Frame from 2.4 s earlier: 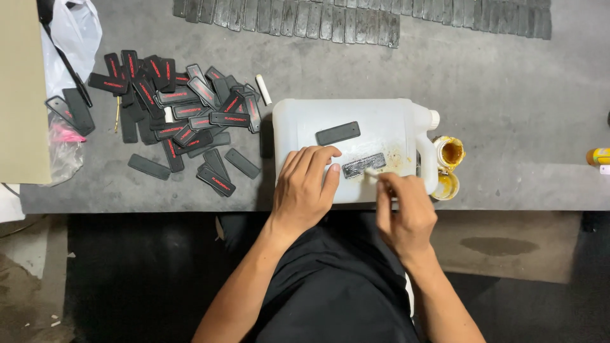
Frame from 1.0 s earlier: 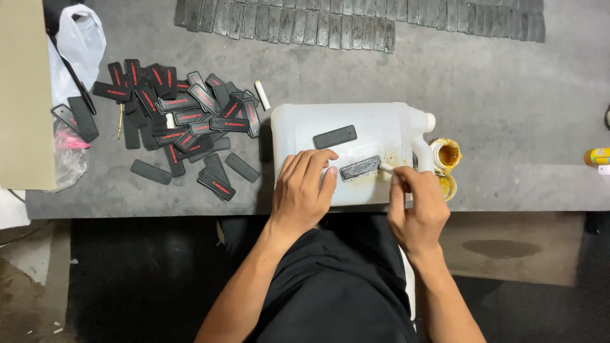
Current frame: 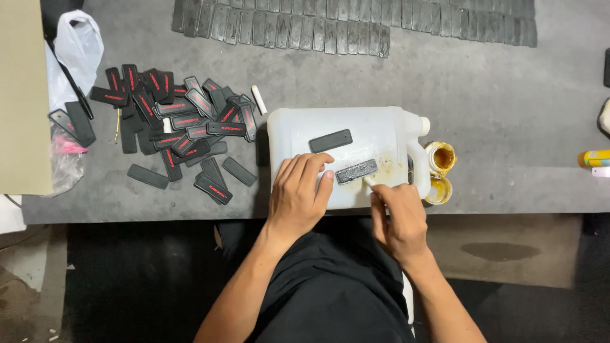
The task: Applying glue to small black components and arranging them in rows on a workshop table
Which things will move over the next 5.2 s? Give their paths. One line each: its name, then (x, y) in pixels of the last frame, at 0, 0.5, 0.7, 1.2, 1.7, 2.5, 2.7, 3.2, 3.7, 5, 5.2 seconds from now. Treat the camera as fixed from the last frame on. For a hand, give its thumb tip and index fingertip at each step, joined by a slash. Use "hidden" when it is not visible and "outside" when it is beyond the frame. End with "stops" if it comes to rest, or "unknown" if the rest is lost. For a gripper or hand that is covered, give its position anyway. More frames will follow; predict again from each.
white glue applicator stick: (371, 185) (379, 166) (382, 181) (446, 169) stops
black rectangular tag: (356, 171) (356, 171) (356, 171) (360, 175) (384, 173) (421, 174) (445, 102) (396, 48) (393, 45) stops
left hand: (331, 170)/(333, 160) (334, 172)/(337, 161) (342, 178)/(344, 165) (357, 190)/(357, 177) (384, 193)/(378, 182) (457, 210)/(427, 180) (418, 189)/(390, 163) (370, 162)/(362, 148) (369, 165)/(360, 152) (366, 171)/(363, 161) (367, 175)/(363, 163)
right hand: (377, 191)/(371, 189) (395, 177)/(389, 171) (396, 193)/(392, 189) (459, 181)/(466, 175) (487, 184)/(484, 180) (439, 181)/(429, 182) (460, 108)/(453, 122) (405, 44)/(406, 55) (401, 43)/(404, 46) (474, 94)/(463, 103) (465, 161)/(459, 163)

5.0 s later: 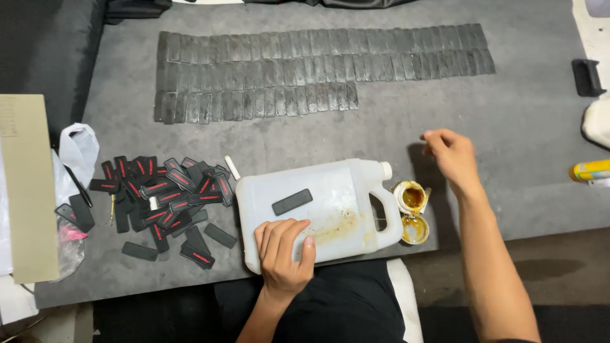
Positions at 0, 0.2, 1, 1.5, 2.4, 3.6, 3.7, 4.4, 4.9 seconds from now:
white glue applicator stick: (425, 198) (425, 198) (466, 188) (448, 203) (453, 206) (456, 212) (456, 213) (458, 218) (457, 219)
small stack of black tags: hidden hidden hidden hidden hidden (256, 183) (279, 188) (298, 190) (294, 198)
left hand: (307, 236)/(307, 224) (309, 239)/(308, 226) (193, 229)/(190, 222) (203, 204)/(192, 196) (227, 189)/(200, 181) (244, 199)/(248, 186) (265, 199)/(273, 189) (295, 211)/(300, 197) (292, 210)/(289, 200)
right hand: (428, 134)/(421, 142) (437, 196)/(433, 198) (469, 197)/(471, 195) (452, 211)/(454, 206) (459, 214)/(460, 211) (462, 218)/(463, 216) (461, 219)/(462, 217) (464, 224)/(465, 220) (457, 229)/(461, 221)

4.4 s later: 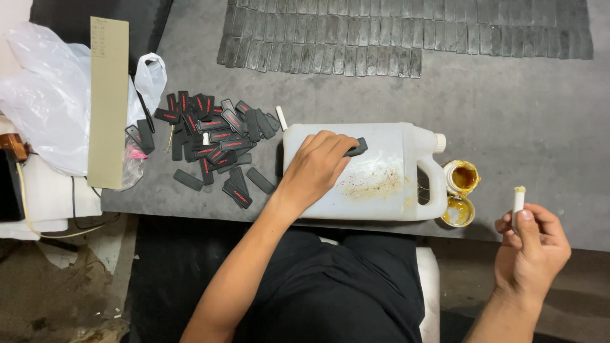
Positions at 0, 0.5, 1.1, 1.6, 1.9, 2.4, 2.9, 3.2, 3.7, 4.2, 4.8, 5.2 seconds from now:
white glue applicator stick: (518, 204) (513, 205) (484, 183) (482, 179) (477, 199) (408, 195) (368, 192) (362, 189) (358, 188) (357, 189) (363, 198) (382, 191)
black rectangular tag: hidden (347, 145) (372, 184) stops
left hand: (344, 162)/(353, 147) (345, 154)/(345, 143) (371, 197)/(370, 188) (367, 190)/(368, 184) (366, 192)/(365, 181) (355, 194)/(351, 182) (338, 189)/(345, 172) (330, 187)/(339, 169) (325, 185)/(337, 168) stops
right hand: (524, 210)/(525, 207) (514, 215)/(519, 209) (491, 182)/(495, 177) (504, 174)/(500, 173) (500, 192)/(493, 192) (407, 194)/(409, 185) (361, 194)/(359, 192) (353, 192)/(353, 189) (355, 189)/(351, 187) (355, 190)/(349, 188) (360, 201)/(356, 199) (379, 192)/(376, 191)

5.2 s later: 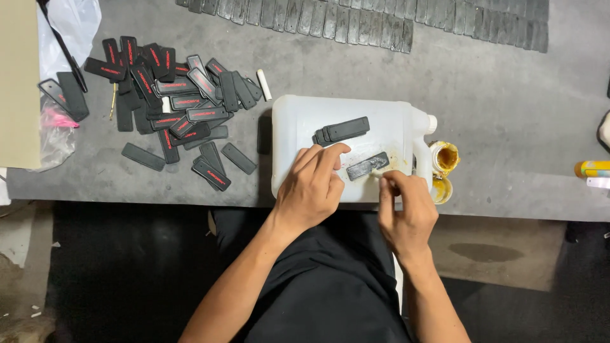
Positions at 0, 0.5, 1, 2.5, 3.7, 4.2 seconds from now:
white glue applicator stick: (378, 174) (469, 190) (451, 177) (446, 173) (460, 164) (445, 161)
bottle with yellow label and green cap: (596, 169) (596, 169) (596, 169) (563, 168) (581, 161) (581, 161)
left hand: (329, 171)/(346, 150) (334, 173)/(350, 153) (346, 170)/(356, 153) (342, 178)/(338, 165) (339, 175)/(341, 162) (340, 173)/(343, 163)
right hand: (386, 177)/(383, 177) (468, 196)/(483, 199) (462, 181)/(466, 176) (557, 163)/(584, 156) (481, 172)/(479, 162) (459, 158)/(458, 156)

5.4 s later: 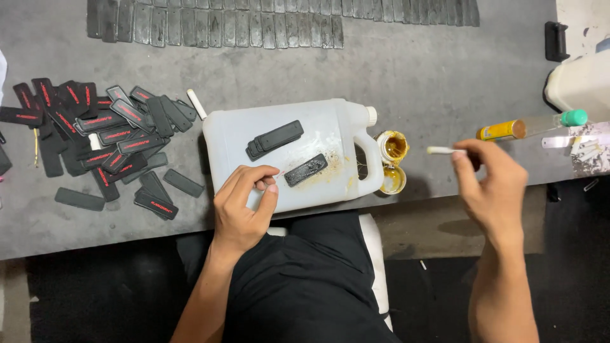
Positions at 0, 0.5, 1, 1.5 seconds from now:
white glue applicator stick: (444, 151) (449, 153) (325, 163) (326, 163)
right hand: (459, 152)/(457, 148) (454, 156)/(456, 149) (329, 168)/(329, 160) (329, 168)/(324, 163)

